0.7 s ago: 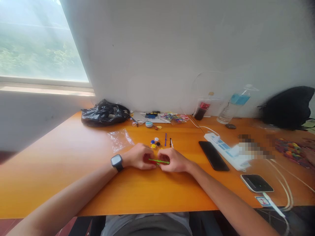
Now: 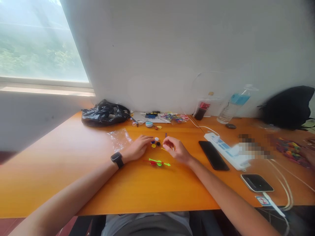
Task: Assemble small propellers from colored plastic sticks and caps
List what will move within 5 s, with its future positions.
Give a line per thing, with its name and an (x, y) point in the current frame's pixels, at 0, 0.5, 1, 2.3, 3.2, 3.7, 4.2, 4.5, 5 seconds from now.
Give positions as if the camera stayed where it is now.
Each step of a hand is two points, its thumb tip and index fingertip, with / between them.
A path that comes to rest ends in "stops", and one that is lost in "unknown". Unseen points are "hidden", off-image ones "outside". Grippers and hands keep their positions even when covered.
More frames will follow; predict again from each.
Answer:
blue stick: (166, 135) (163, 138) (166, 138) (159, 147) (156, 147) (154, 147) (155, 147) (154, 145) (153, 140)
left hand: (148, 143)/(157, 140) (150, 144)/(153, 144) (151, 144)/(151, 143) (157, 149)/(156, 147) (158, 148)/(157, 146) (153, 144)/(155, 143) (153, 146)/(154, 145) (153, 144)/(153, 143) (151, 141)/(150, 139)
right hand: (165, 147)/(164, 146) (165, 144)/(163, 144) (167, 141)/(165, 140) (160, 148)/(159, 148) (160, 148)/(158, 149) (161, 146)/(159, 148) (164, 146)/(164, 132) (161, 150)/(158, 143) (168, 145)/(170, 160)

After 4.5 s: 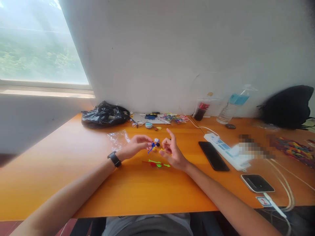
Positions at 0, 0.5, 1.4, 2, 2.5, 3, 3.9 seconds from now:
blue cap: (154, 145) (152, 141) (143, 130) (146, 131) (147, 136) hidden hidden
blue stick: (153, 146) (153, 141) (144, 129) (147, 132) (147, 136) (148, 133) hidden
left hand: (153, 145)/(153, 144) (150, 142)/(150, 140) (141, 131)/(141, 131) (142, 136)/(144, 130) (142, 131)/(143, 135) (151, 144)/(152, 138) (154, 151)/(157, 148)
right hand: (160, 151)/(158, 144) (167, 146)/(170, 162) (166, 144)/(168, 161) (165, 144)/(167, 161) (163, 146)/(165, 161) (162, 145)/(173, 150) (174, 140)/(172, 142)

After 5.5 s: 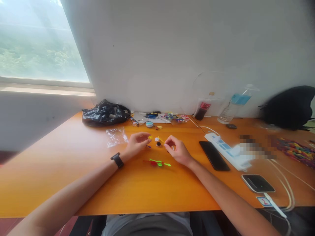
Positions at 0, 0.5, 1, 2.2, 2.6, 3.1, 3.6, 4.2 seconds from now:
yellow cap: (150, 138) (154, 141) (156, 143) (155, 147) (155, 146) (157, 144) (155, 140) (148, 139)
yellow stick: (163, 142) (161, 141) (156, 144) (156, 148) (154, 148) (156, 144) (155, 141) (149, 139)
left hand: (152, 140)/(151, 137) (156, 145)/(155, 139) (158, 148)/(157, 143) (156, 149)/(157, 147) (154, 142)/(157, 144) (156, 145)/(157, 141) (155, 142)/(153, 139) (149, 140)/(148, 139)
right hand: (165, 144)/(166, 145) (165, 142)/(163, 143) (162, 146)/(159, 143) (160, 149)/(160, 151) (161, 146)/(160, 147) (165, 143)/(162, 138) (171, 140)/(179, 166) (172, 138)/(168, 159)

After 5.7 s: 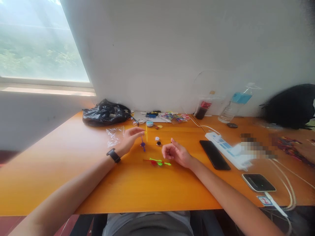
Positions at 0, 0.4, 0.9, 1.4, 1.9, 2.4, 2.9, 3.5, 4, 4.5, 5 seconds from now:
blue cap: (143, 144) (143, 144) (143, 144) (143, 144) (143, 144) hidden hidden (148, 159) (148, 159) (148, 159) hidden
blue stick: (143, 145) (143, 145) (143, 145) (143, 145) (143, 145) (148, 150) (147, 157) (147, 159) (148, 158) (148, 158) hidden
yellow cap: (146, 132) (139, 127) (139, 127) (141, 132) (141, 133) hidden hidden (148, 154) stops
yellow stick: (147, 133) (140, 126) (138, 124) (142, 130) (142, 132) hidden hidden (151, 154) stops
black stick: hidden hidden hidden hidden hidden hidden (170, 147) (167, 147) (166, 145) (167, 145) (168, 140)
left hand: (144, 132)/(144, 132) (137, 125)/(139, 125) (139, 128)/(139, 130) (144, 134)/(142, 136) (143, 134)/(143, 137) (150, 144)/(153, 144) (156, 151)/(155, 150) (155, 148)/(155, 151) (154, 169)/(162, 154) (157, 169)/(164, 154) (157, 162)/(161, 154)
right hand: (172, 137)/(166, 158) (172, 137)/(165, 158) (171, 138)/(165, 158) (170, 138)/(164, 158) (169, 139)/(164, 159) (170, 136)/(165, 150) (173, 144)/(169, 145) (171, 144)/(170, 146) (171, 145)/(171, 146) (171, 145)/(172, 146) (173, 141)/(172, 142)

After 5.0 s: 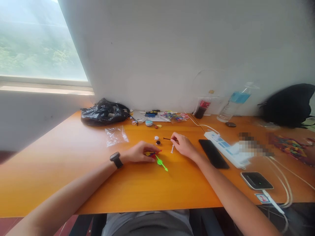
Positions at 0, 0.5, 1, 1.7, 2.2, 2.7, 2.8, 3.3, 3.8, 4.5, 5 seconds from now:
black stick: (168, 139) (167, 154) (169, 154) (170, 148) (165, 140) (166, 144) (166, 144) (165, 146) (164, 143) (162, 137) (161, 136)
left hand: (157, 162)/(161, 153) (156, 163)/(161, 153) (158, 165)/(165, 157) (156, 147)/(159, 144) unknown
right hand: (173, 140)/(172, 141) (162, 169)/(169, 161) (164, 163)/(167, 162) (164, 153)/(165, 151) (164, 143)/(161, 142) (162, 146)/(160, 145) (162, 145)/(161, 145) (162, 147)/(160, 147) (162, 144)/(160, 145) (164, 140)/(158, 141) (164, 140)/(159, 136)

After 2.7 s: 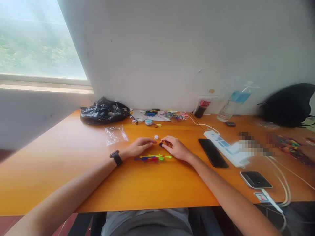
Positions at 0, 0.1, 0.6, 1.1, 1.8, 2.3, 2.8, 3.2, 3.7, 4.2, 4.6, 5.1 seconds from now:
black cap: (161, 144) (161, 143) (160, 146) (159, 143) (154, 143) stops
black stick: (165, 143) (165, 143) (164, 145) (163, 142) (162, 136) (161, 136) (161, 144) (161, 146) (160, 146) (155, 146) stops
right hand: (162, 145)/(160, 144) (162, 144)/(161, 144) (161, 146)/(160, 147) (161, 143)/(160, 144) (163, 139)/(158, 140) (164, 139)/(159, 135) (160, 144)/(158, 145) (159, 146)/(158, 147) (160, 147)/(158, 149) (160, 148)/(157, 149) (161, 148)/(158, 149) (160, 145)/(159, 147)

